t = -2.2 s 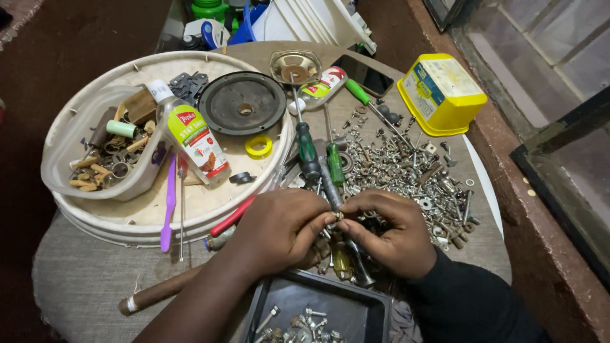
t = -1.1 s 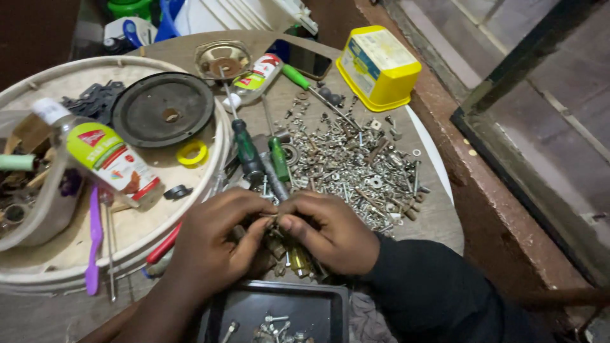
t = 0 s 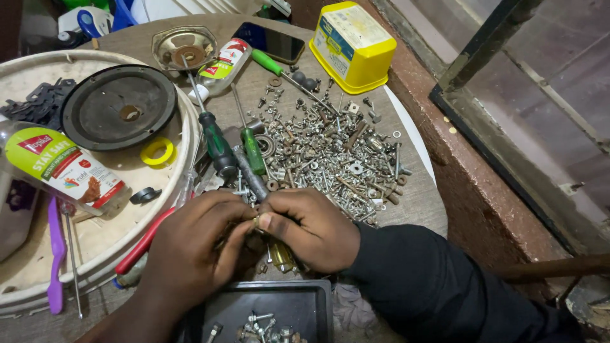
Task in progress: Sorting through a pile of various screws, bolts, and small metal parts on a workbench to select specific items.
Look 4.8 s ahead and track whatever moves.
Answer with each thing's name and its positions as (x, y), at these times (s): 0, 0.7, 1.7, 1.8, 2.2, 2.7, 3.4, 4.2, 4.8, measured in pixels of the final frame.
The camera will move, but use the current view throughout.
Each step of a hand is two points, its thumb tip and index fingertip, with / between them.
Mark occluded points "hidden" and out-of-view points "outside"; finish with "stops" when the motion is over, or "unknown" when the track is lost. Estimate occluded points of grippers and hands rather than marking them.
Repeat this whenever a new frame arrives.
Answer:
small brass bolt with nut: (257, 223) (279, 283) (304, 307) stops
left hand: (248, 224)/(251, 216) (257, 262)/(243, 256) (244, 238)/(243, 231) (241, 238)/(243, 232) (241, 240)/(240, 233) (241, 239)/(238, 232) (244, 240)/(243, 230) (245, 238)/(247, 230) (250, 234)/(249, 228)
right hand: (259, 217)/(274, 232) (272, 293)/(265, 282) (329, 153)/(329, 144) (332, 152)/(331, 144) (356, 150)/(353, 129) (352, 167)/(344, 151) (329, 167)/(327, 160) (369, 150)/(368, 143) (311, 224)/(310, 185)

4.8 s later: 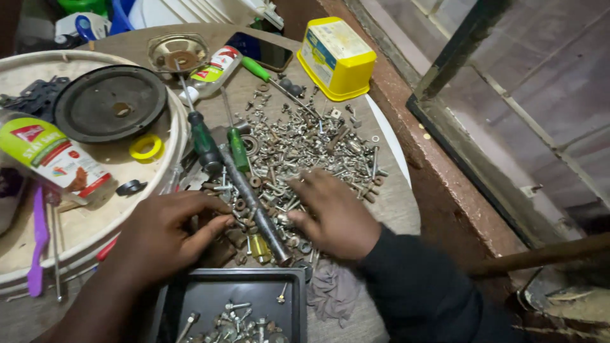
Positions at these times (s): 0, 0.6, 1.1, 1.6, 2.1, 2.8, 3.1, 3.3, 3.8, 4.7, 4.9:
right hand: (290, 215)/(291, 179) (289, 227)/(294, 201) (285, 219)/(298, 186) (290, 227)/(300, 192) (303, 223)/(303, 199) (306, 213)/(303, 197) (309, 202)/(306, 186) (306, 158)/(307, 143) (297, 191)/(271, 150) (303, 174)/(294, 145) (310, 160)/(314, 111)

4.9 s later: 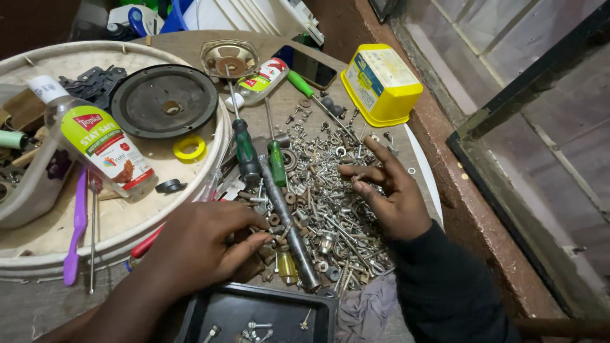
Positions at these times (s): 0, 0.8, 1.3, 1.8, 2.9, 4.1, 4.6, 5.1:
left hand: (265, 239)/(263, 230) (265, 241)/(264, 231) (265, 241)/(263, 233) (266, 242)/(263, 235) (270, 235)/(267, 224) (263, 224)/(273, 215) (247, 204)/(253, 180) (258, 211)/(264, 199)
right hand: (355, 186)/(365, 137) (401, 132)/(396, 115) (368, 162)/(355, 139) (364, 156)/(360, 144) (333, 148)/(336, 145) (335, 156)/(334, 146) (355, 149)/(353, 136) (323, 206)/(293, 165)

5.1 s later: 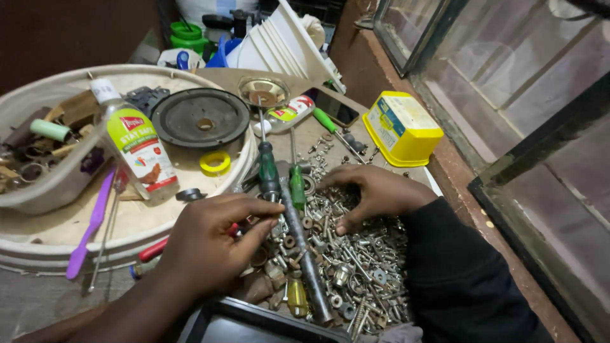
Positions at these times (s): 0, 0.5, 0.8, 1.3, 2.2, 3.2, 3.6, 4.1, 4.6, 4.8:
left hand: (276, 225)/(284, 213) (276, 229)/(284, 217) (279, 228)/(285, 221) (281, 230)/(289, 224) (282, 231)/(290, 224) (283, 233)/(291, 226) (283, 235)/(290, 226) (282, 236)/(291, 225) (275, 239)/(287, 228) (275, 236)/(288, 227)
right hand: (340, 235)/(313, 190) (339, 198)/(336, 192) (338, 191)/(339, 185) (350, 192)/(336, 189) (338, 195)/(335, 185) (350, 216)/(348, 195) (355, 226)/(351, 206) (351, 208)/(345, 201) (348, 276)/(349, 237) (353, 247)/(349, 217)

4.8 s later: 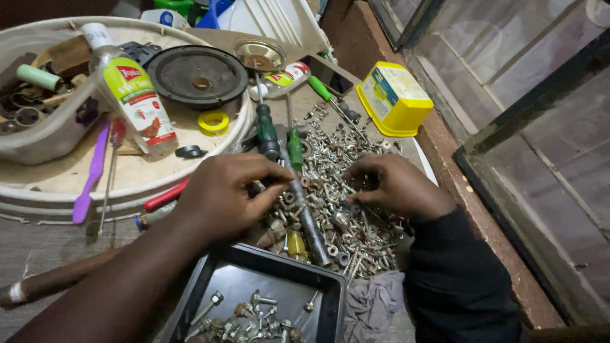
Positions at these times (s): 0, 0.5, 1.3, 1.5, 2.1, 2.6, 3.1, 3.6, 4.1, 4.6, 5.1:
shiny cylindrical metal fitting: (340, 220) (340, 220) (324, 199) hidden hidden hidden hidden hidden hidden hidden hidden
right hand: (349, 203)/(346, 176) (337, 238)/(332, 186) (332, 203)/(334, 180) (334, 185)/(335, 173) (340, 178)/(331, 169) (342, 181)/(330, 169) (339, 194)/(326, 183) (327, 220)/(328, 201) (326, 232)/(324, 203) (329, 186)/(333, 179) (324, 214)/(320, 199)

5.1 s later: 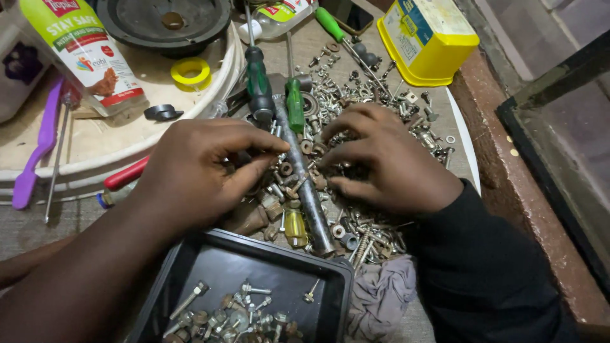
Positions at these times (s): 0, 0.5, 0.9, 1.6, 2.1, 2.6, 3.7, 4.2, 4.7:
left hand: (272, 161)/(289, 148) (270, 161)/(287, 147) (260, 155)/(275, 146) (261, 154)/(276, 145) (268, 152)/(285, 141) (260, 148)/(280, 144) (275, 177)/(294, 173) (273, 195)/(303, 184) (275, 196)/(304, 183)
right hand: (328, 189)/(323, 171) (337, 157)/(333, 143) (332, 159)/(337, 150) (338, 207)/(312, 152) (331, 159)/(328, 152) (330, 145)/(323, 127) (328, 156)/(317, 144) stops

